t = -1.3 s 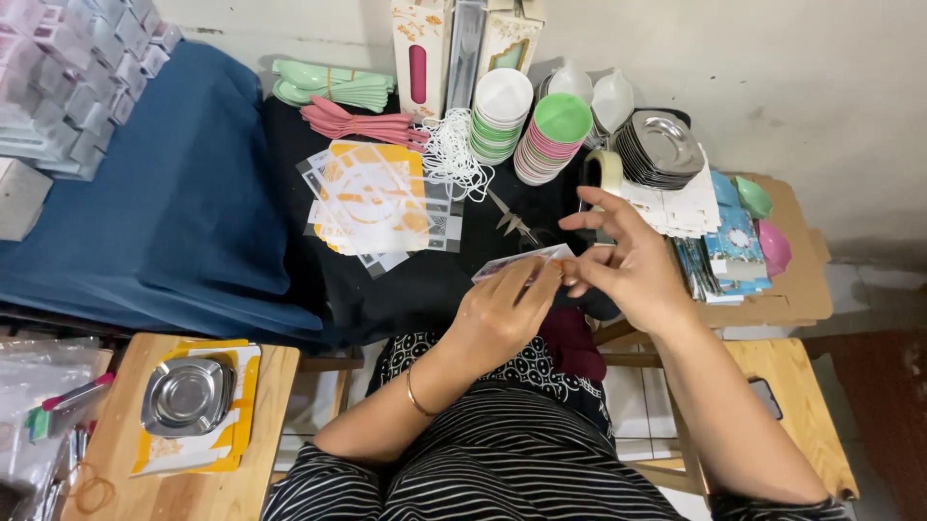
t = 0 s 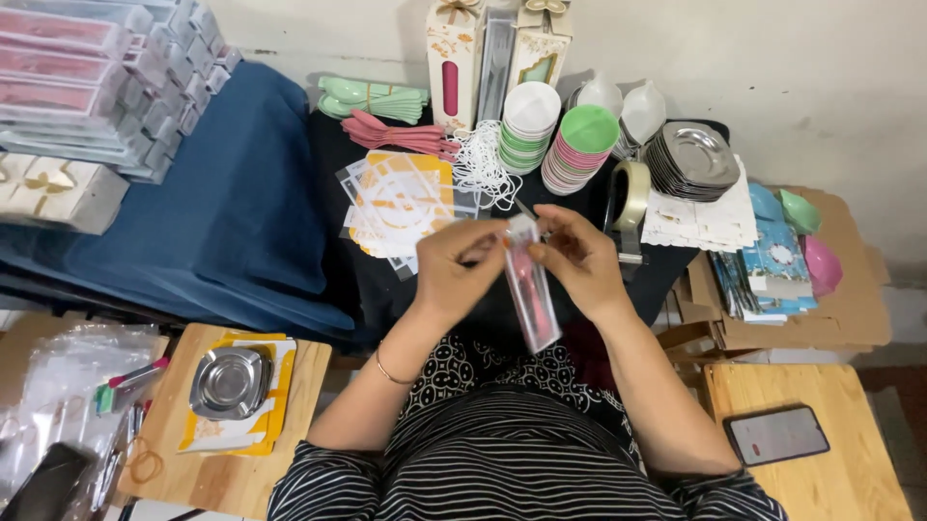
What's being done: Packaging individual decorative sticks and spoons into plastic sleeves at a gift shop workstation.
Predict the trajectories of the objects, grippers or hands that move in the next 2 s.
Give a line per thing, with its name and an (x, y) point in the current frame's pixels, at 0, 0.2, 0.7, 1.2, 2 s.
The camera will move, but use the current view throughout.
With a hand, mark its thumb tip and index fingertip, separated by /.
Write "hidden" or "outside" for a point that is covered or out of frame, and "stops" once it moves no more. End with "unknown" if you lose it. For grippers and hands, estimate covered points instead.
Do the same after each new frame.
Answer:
clear plastic box with pink cutlery: (530, 287) (495, 258) (460, 234) (188, 222) (25, 91)
left hand: (501, 247)/(509, 225) (439, 218)/(442, 196) (476, 266)/(454, 236) (227, 244)/(176, 229) (30, 59)/outside
right hand: (527, 247)/(535, 209) (534, 308)/(538, 254) (510, 289)/(505, 262) (513, 282)/(502, 270) (516, 280)/(505, 272)

